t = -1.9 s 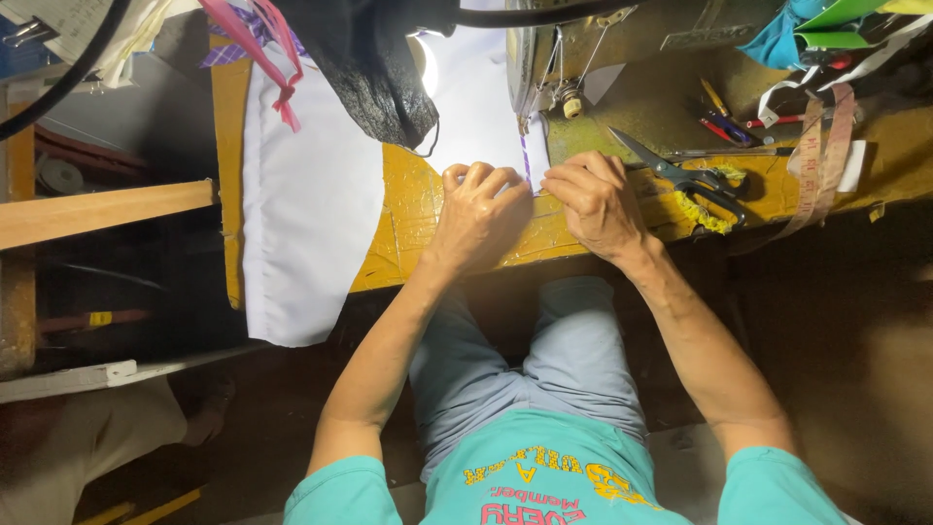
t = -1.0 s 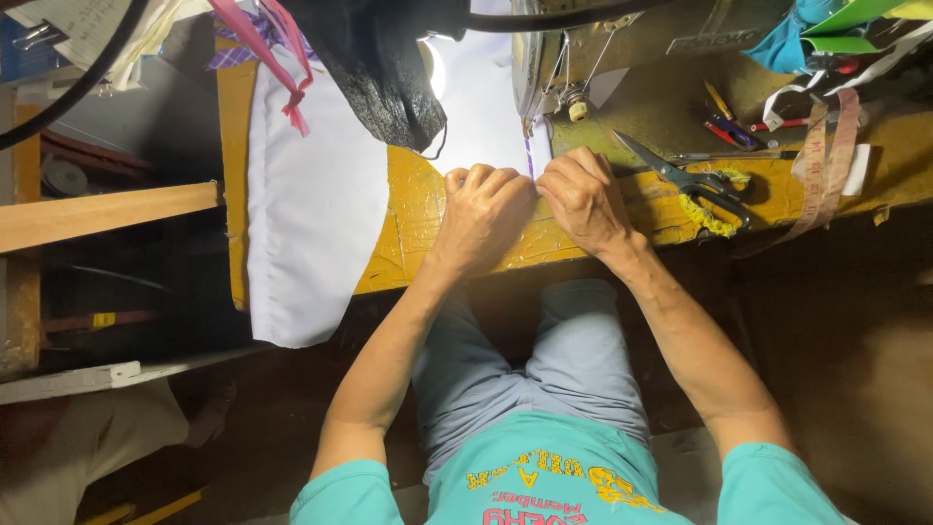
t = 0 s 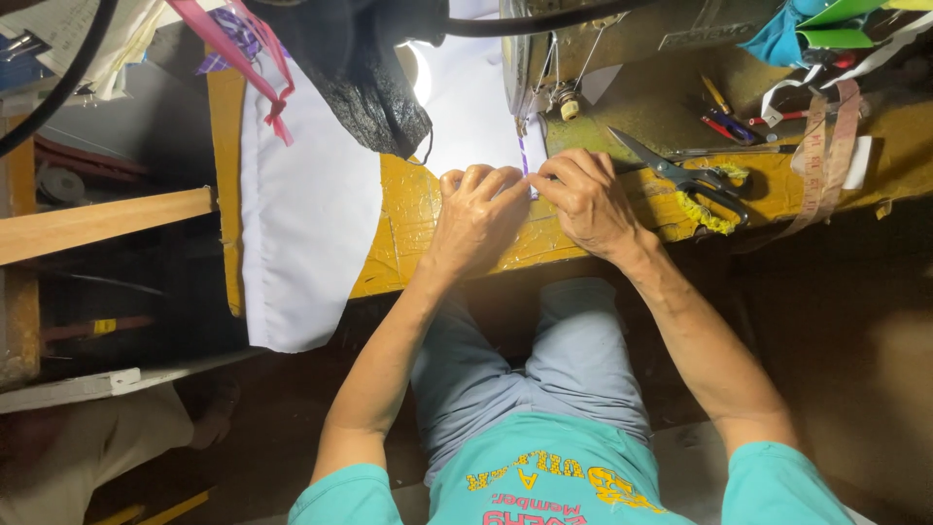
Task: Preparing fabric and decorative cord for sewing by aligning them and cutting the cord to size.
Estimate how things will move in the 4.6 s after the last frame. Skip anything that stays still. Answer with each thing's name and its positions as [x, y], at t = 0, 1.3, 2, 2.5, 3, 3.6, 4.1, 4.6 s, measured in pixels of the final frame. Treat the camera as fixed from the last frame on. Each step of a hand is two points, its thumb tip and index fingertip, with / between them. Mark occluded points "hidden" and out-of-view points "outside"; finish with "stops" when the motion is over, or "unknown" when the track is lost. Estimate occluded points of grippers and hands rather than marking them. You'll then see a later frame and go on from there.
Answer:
white fabric piece with purple piping: [474, 105] [491, 161] [466, 91] [471, 101] [472, 105] [468, 84] [489, 158] [486, 152]
left hand: [518, 203]/[533, 188] [526, 74]/[527, 61] [530, 177]/[529, 164] [523, 194]/[537, 191] [523, 197]/[537, 191] [511, 147]/[519, 143] [505, 90]/[521, 84] [512, 66]/[518, 58]
right hand: [559, 188]/[534, 185] [555, 177]/[534, 180] [560, 158]/[537, 172] [569, 168]/[542, 173] [567, 176]/[543, 183] [564, 181]/[537, 184] [552, 175]/[529, 172] [553, 159]/[524, 157]

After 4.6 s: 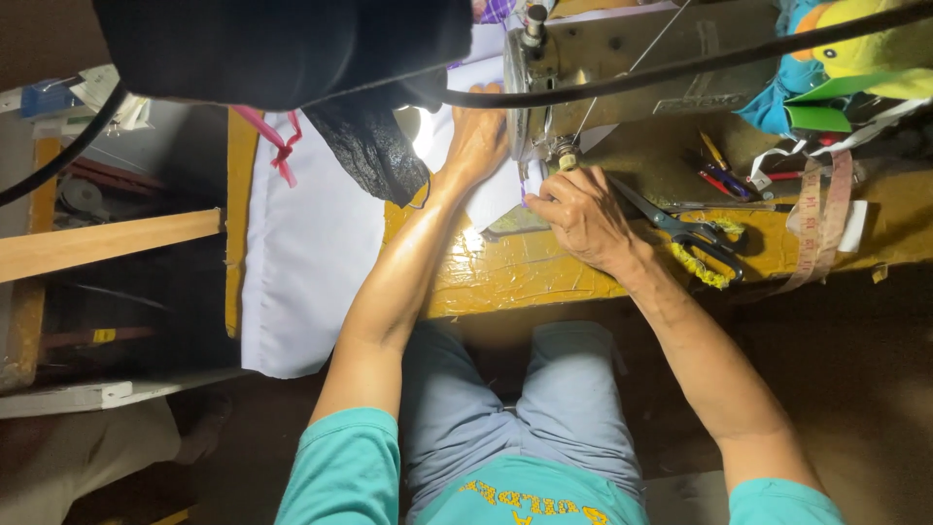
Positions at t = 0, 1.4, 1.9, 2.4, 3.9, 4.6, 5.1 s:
white fabric piece with purple piping: [488, 190] [479, 152] [478, 150] [387, 209] [400, 244] [409, 246] [405, 250]
scissors with yellow-wrapped handles: [678, 230] [678, 230] [678, 230] [678, 230] [615, 311] [506, 305] [502, 296]
left hand: [517, 111]/[523, 104] [481, 86]/[476, 104] [435, 124]/[430, 105] [323, 230]/[302, 214] [417, 237]/[415, 234] [446, 240]/[447, 217] [447, 246]/[447, 220]

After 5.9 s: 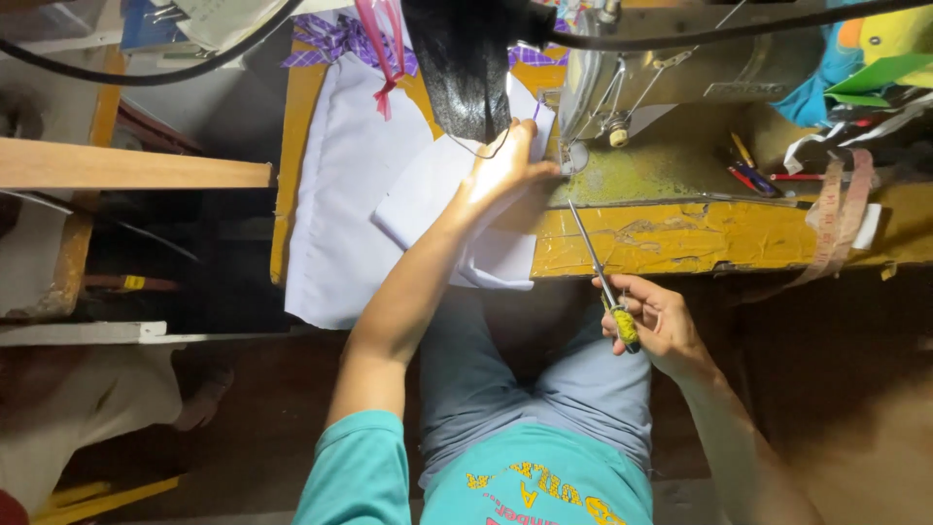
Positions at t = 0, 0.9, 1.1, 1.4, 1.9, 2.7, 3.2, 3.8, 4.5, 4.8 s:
white fabric piece with purple piping: [445, 197] [507, 275] [509, 298] [510, 330] [504, 353] [456, 354] [400, 280] [383, 273] [358, 196] [328, 198]
scissors with yellow-wrapped handles: [606, 289] [599, 318] [597, 329] [583, 344] [569, 354] [692, 229] stops
left hand: [550, 174]/[537, 143] [511, 264]/[513, 262] [513, 278]/[521, 271] [516, 307]/[524, 301] [508, 324]/[515, 318] [446, 339]/[447, 330] [355, 388]/[354, 404] [322, 361]/[322, 387] [305, 227]/[295, 226] [327, 242]/[314, 227]
right hand: [613, 321]/[606, 279] [606, 366]/[590, 306] [608, 378]/[585, 317] [593, 390]/[567, 325] [585, 395]/[566, 345] [465, 345]/[458, 326] [404, 168]/[434, 175] [384, 129]/[423, 135] [352, 189]/[330, 156] [370, 214]/[318, 195]

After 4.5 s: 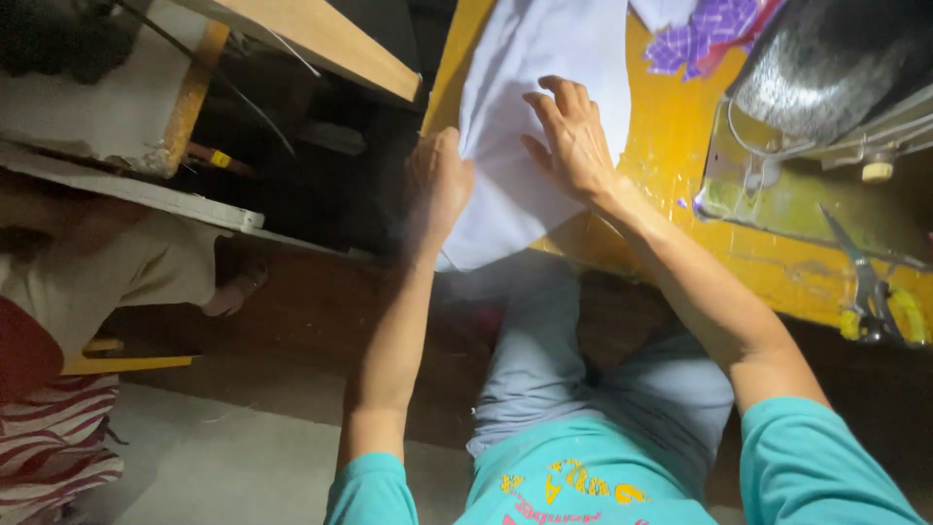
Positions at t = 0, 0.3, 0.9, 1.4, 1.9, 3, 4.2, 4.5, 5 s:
white fabric piece with purple piping: [532, 146] [528, 142] [543, 165] hidden hidden hidden hidden hidden hidden
white curved hemmed fabric piece: [488, 88] [526, 129] [531, 176] hidden hidden hidden hidden hidden hidden
bundle of purple plaid cord: [592, 1] [592, 1] [592, 1] [592, 1] [592, 1] [592, 1] [763, 218] [895, 320] [866, 297]
plain white folded fabric: [663, 12] hidden hidden hidden outside [503, 144] [508, 168] [524, 173] [531, 165]
wide purple plaid fabric scraps: [703, 36] [703, 36] [703, 36] [703, 36] [703, 36] [703, 36] [665, 92] [721, 122] [801, 173]
small white fabric scrap: hidden hidden hidden hidden hidden hidden hidden [635, 217] [635, 260]
crumpled grey-white fabric scrap: hidden hidden hidden hidden hidden hidden [628, 115] [688, 180] [678, 209]
left hand: [463, 163]/[456, 158] [525, 193]/[523, 174] [544, 153]/[540, 147] [489, 148]/[480, 128] [483, 148]/[475, 128] [483, 153]/[438, 136] [478, 163]/[441, 133] stops
right hand: [527, 136]/[528, 91] [554, 172]/[510, 135] [539, 199]/[551, 159] [603, 88]/[613, 75] outside [562, 51]/[567, 28] [810, 258]/[846, 242] outside [904, 323]/outside

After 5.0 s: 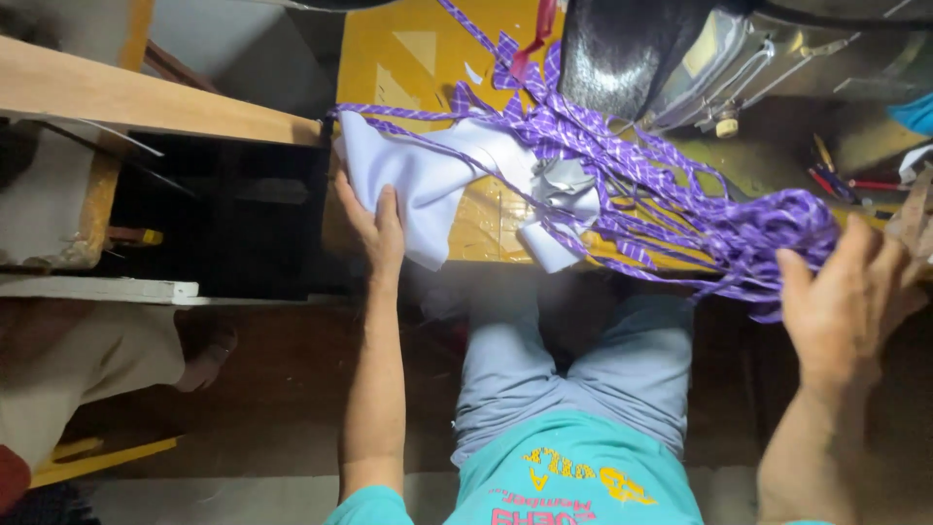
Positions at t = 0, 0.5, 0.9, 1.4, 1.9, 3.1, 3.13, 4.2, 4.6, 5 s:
bundle of purple plaid cord: [744, 233] [724, 230] [724, 230] [724, 230] [724, 230] [724, 230] [724, 230] [614, 277] [608, 269] [599, 275]
plain white folded fabric: [415, 178] [419, 183] [414, 179] [415, 175] [418, 176] [416, 175] [416, 174] [409, 104] [416, 87] [416, 87]
wide purple plaid fabric scraps: [554, 124] [554, 124] [554, 124] [554, 124] [554, 124] [554, 124] [554, 124] [554, 124] [572, 156] [576, 148]
small white fabric scrap: [551, 245] [557, 273] [669, 285] hidden hidden hidden hidden hidden hidden hidden
crumpled grey-white fabric scrap: [564, 187] [564, 187] [564, 187] [534, 266] [563, 347] hidden hidden hidden hidden hidden
left hand: [385, 187]/[343, 166] [387, 187]/[342, 167] [386, 186]/[343, 166] [388, 186]/[345, 165] [390, 184]/[349, 161] [388, 185]/[345, 166] [389, 186]/[345, 166] [377, 111]/[332, 82] [477, 90]/[456, 61] [513, 132]/[522, 94]
right hand: [789, 250]/[846, 228] [581, 278]/[581, 288] [700, 302]/[695, 304] [551, 284]/[554, 292] [586, 381]/[583, 377] [612, 213]/[665, 168] [590, 209]/[654, 158] [625, 214]/[641, 192] [584, 188]/[599, 146] [595, 165]/[600, 159]

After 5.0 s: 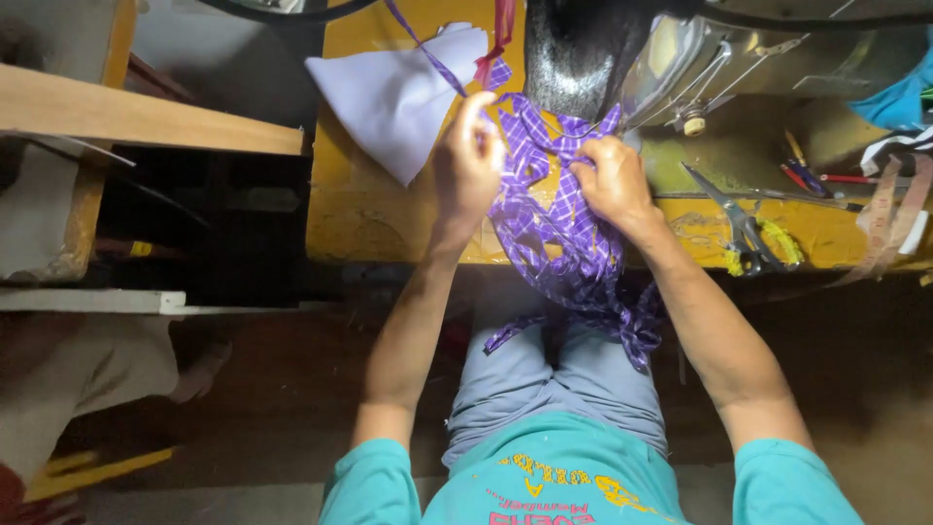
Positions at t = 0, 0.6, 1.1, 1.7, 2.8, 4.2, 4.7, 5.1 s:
bundle of purple plaid cord: [576, 277] [574, 284] [578, 298] [603, 312] [640, 384] [686, 352] [670, 367] [653, 365]
wide purple plaid fabric scraps: [547, 153] [520, 143] [517, 46] [559, 40] stops
left hand: [486, 139]/[492, 102] [465, 183]/[457, 181] [459, 177]/[452, 174] [577, 311]/[581, 308] [598, 324]/[609, 333] [631, 166]/[619, 162] [522, 102]/[519, 80] [426, 120]/[428, 99]
right hand: [573, 168]/[578, 163] [539, 197]/[538, 180] [534, 130]/[540, 120] [515, 213]/[505, 213] [625, 306]/[638, 255] [631, 304]/[639, 290] [668, 345]/[677, 357] [649, 343]/[650, 351]

